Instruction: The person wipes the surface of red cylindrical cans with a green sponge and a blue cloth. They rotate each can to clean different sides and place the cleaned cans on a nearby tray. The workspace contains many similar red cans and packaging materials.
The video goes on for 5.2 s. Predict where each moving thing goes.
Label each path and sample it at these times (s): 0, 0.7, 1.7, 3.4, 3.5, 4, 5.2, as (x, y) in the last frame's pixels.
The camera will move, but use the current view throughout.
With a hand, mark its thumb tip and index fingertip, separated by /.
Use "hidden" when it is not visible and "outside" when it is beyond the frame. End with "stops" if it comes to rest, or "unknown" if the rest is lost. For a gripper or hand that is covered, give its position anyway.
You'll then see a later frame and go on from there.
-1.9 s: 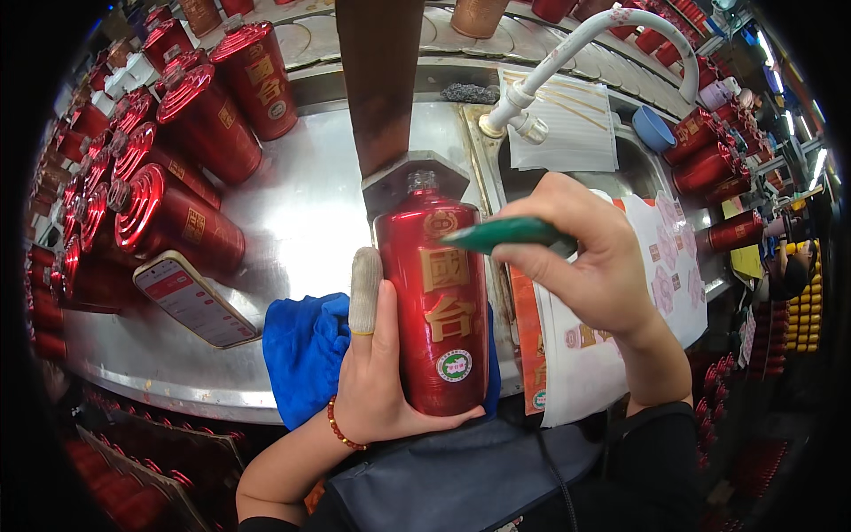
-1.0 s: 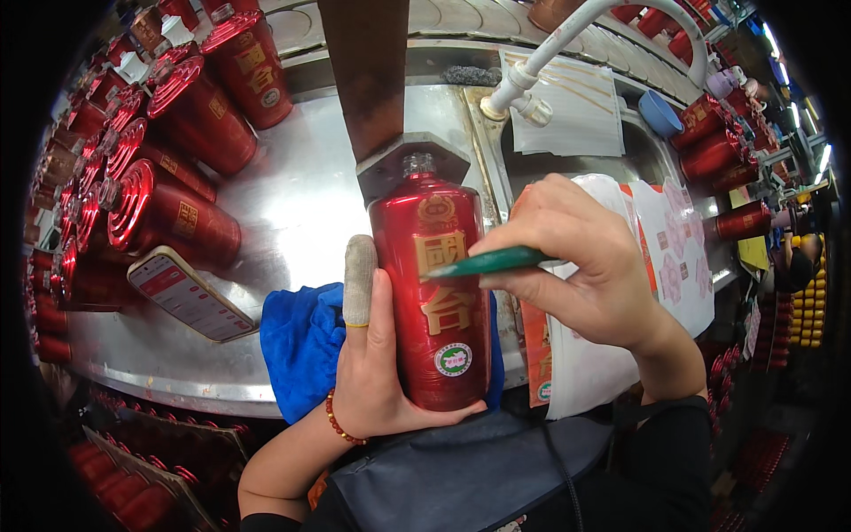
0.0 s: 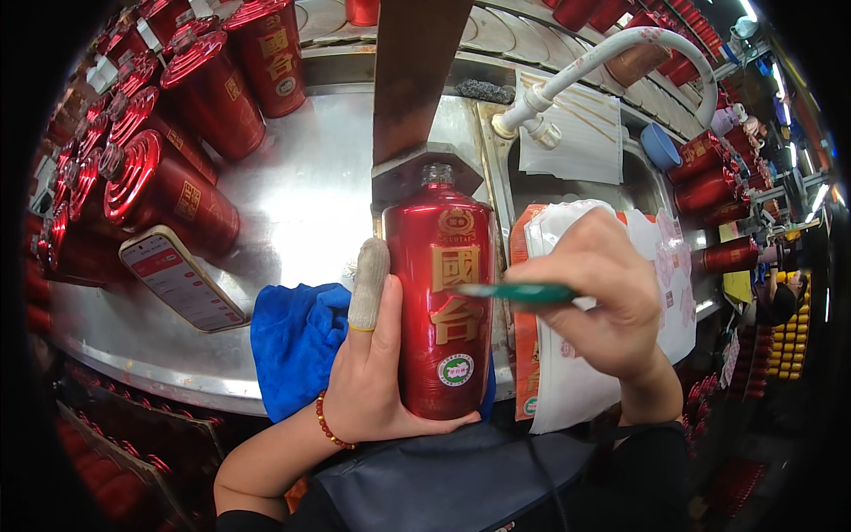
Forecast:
red bottle with gold lettering: (441, 299) hidden (443, 298) (428, 292) (427, 286) (431, 289) (425, 296)
green scraper: (521, 293) (505, 271) (472, 287) (526, 258) (434, 432) (464, 403) (686, 333)
right hand: (521, 302)/(516, 273) (528, 290)/(502, 260) (514, 311)/(480, 284) (506, 309)/(499, 293) (469, 423)/(457, 417) (470, 405)/(462, 396) (683, 306)/(681, 319)

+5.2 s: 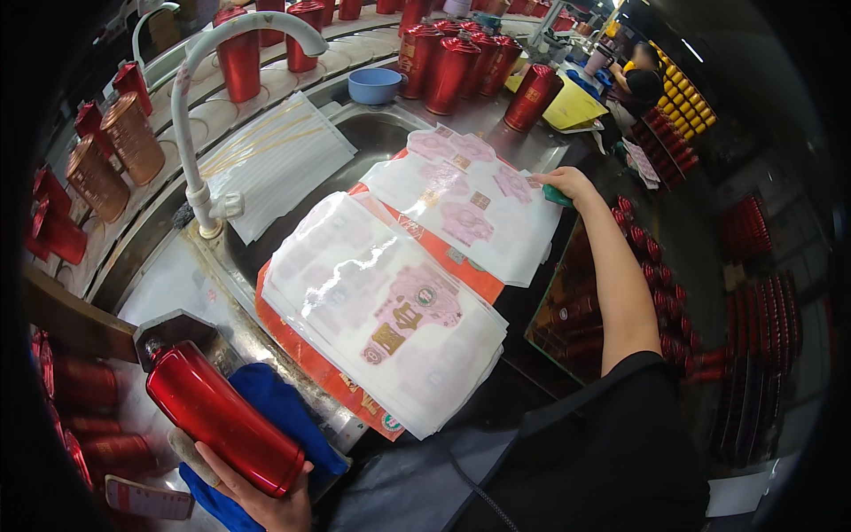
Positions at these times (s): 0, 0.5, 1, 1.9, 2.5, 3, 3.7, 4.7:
red bottle with gold lettering: (222, 418) (225, 414) (226, 414) (238, 412) (238, 401) (228, 412) (236, 405) (238, 402)
green scraper: (557, 196) (546, 193) (543, 189) (383, 137) (320, 475) (279, 435) (243, 359) (352, 443)
pink decal with gold square seal: (513, 185) (512, 179) (514, 173) (420, 278) (250, 469) (230, 435) (238, 399) (247, 389)
left hand: (310, 467)/(186, 446) (307, 473)/(196, 445) (311, 468)/(201, 442) (328, 459)/(201, 443) (309, 450)/(201, 423) (322, 464)/(192, 422) (267, 438)/(196, 402) (256, 435)/(194, 399)
right hand: (531, 178)/(543, 188) (527, 175)/(531, 175) (527, 153)/(529, 152) (352, 127)/(353, 126) (284, 433)/(245, 443) (226, 426)/(213, 419) (187, 342)/(185, 326) (285, 451)/(247, 341)

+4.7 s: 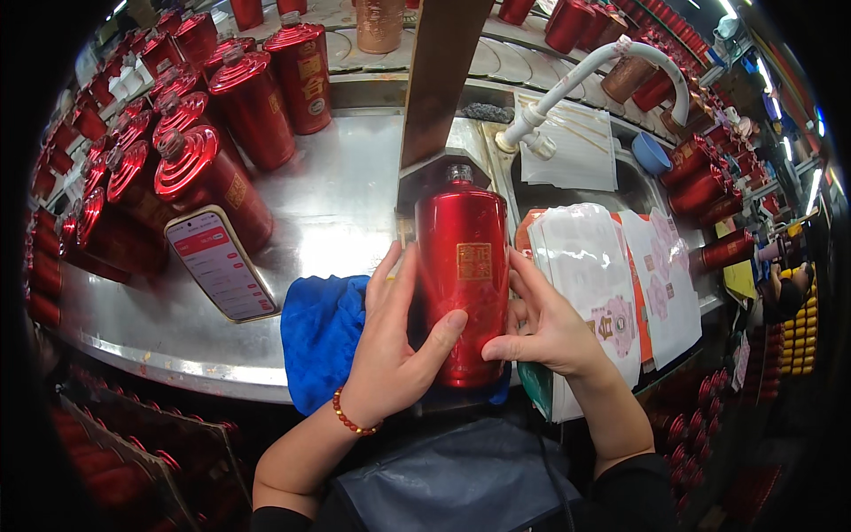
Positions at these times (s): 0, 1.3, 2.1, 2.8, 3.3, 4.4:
green scraper: (536, 384) (536, 366) (544, 360) (541, 371) (538, 375) (547, 324)
pink decal with gold square seal: (473, 279) (462, 274) (461, 272) (458, 269) stops
left hand: (459, 321)/(416, 244) (467, 255)/(444, 214) (436, 265)/(415, 223) (419, 306)/(403, 256) (403, 303)/(395, 254) (437, 338)/(400, 257)
right hand: (480, 353)/(496, 246) (482, 318)/(479, 246) (496, 314)/(484, 252) (495, 328)/(480, 267) (489, 329)/(474, 269) (535, 267)/(509, 237)

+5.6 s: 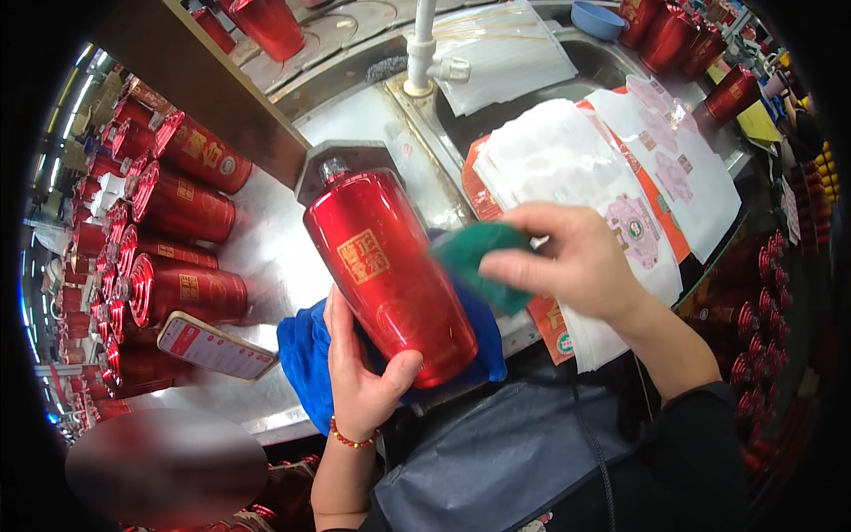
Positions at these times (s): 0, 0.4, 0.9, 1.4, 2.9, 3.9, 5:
red bottle with gold lettering: (391, 275) (388, 276) (375, 286) (371, 287) (388, 277) (384, 283) (391, 274)
green scraper: (484, 262) (476, 190) (460, 329) (481, 367) (461, 322) (439, 411) (432, 334)
pink decal with gold square seal: (376, 275) (377, 272) (390, 266) (388, 266) (378, 268) (389, 267) (403, 264)
left hand: (418, 350)/(354, 272) (466, 400)/(348, 273) (458, 349)/(334, 271) (470, 346)/(342, 270) (450, 356)/(358, 276) (419, 391)/(334, 326) (441, 363)/(374, 297)
right hand: (487, 272)/(478, 248) (497, 207)/(470, 181) (509, 341)/(459, 329) (527, 363)/(471, 351) (494, 334)/(462, 330) (468, 366)/(412, 375) (483, 312)/(436, 321)

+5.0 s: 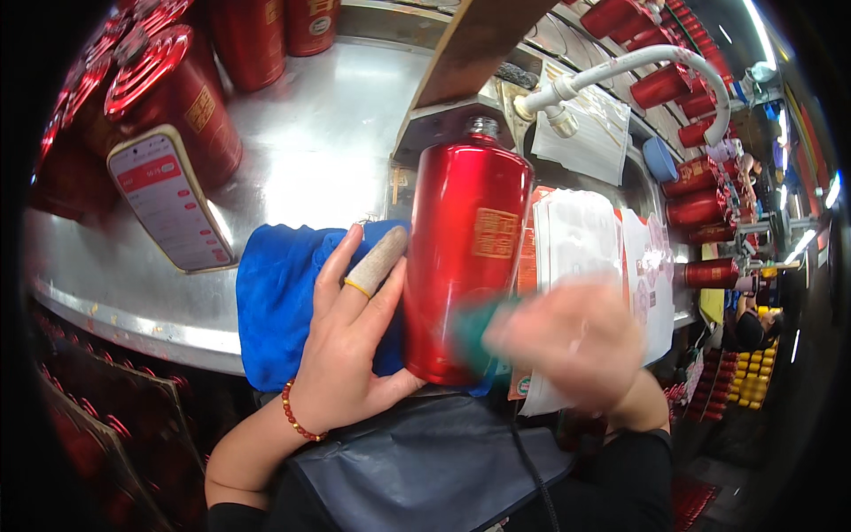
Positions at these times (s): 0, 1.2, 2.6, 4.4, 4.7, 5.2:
red bottle with gold lettering: (465, 255) (457, 245) (434, 252) (459, 255) (442, 260) (470, 259)
green scraper: (481, 332) (473, 251) (613, 184) (602, 161) (613, 174) (634, 194)
thin gold decal strip: hidden hidden (577, 120) (566, 120) (580, 127) (599, 124)
left hand: (424, 357)/(409, 262) (452, 355)/(410, 236) (414, 365)/(393, 271) (443, 382)/(418, 293) (422, 392)/(361, 270) (437, 395)/(393, 262)
right hand: (531, 333)/(511, 325) (485, 268)/(498, 246) (611, 154)/(610, 162) (594, 140)/(606, 160) (616, 152)/(624, 159) (633, 152)/(634, 155)

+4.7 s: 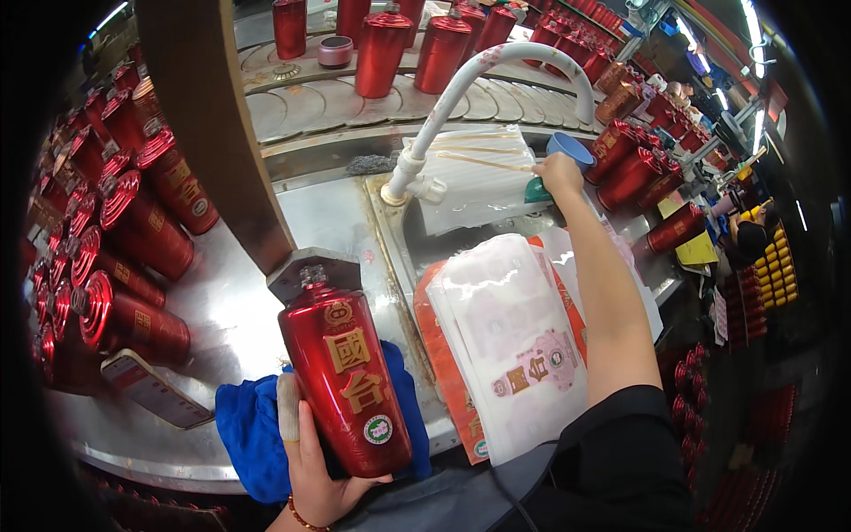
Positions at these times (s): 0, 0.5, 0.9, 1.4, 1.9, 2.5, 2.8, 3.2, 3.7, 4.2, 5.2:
green scraper: (537, 190) (546, 211) (555, 518) (549, 411) (482, 501) (474, 490) (471, 488) (482, 473) stops
thin gold decal strip: (485, 162) (480, 163) (458, 492) (425, 434) (425, 461) (403, 444) (405, 442) (426, 434) (434, 440) (429, 441) (448, 425)
left hand: (391, 479)/(295, 403) (394, 481)/(293, 401) (474, 526)/(475, 458) (407, 500)/(402, 489) (399, 483)/(391, 474) (353, 456)/(346, 451) (378, 465)/(312, 412) (395, 444)/(321, 388) (397, 452)/(320, 382) (387, 453)/(320, 383) (403, 491)/(384, 464)
right hand: (530, 168)/(542, 169) (525, 172)/(530, 172) (497, 512)/(506, 491) (522, 382)/(520, 359) (423, 478)/(425, 465) (416, 449)/(429, 446) (420, 445)/(436, 441) (433, 434)/(449, 431) (436, 442)/(451, 440) (431, 441)/(444, 442) (432, 437)/(448, 436)

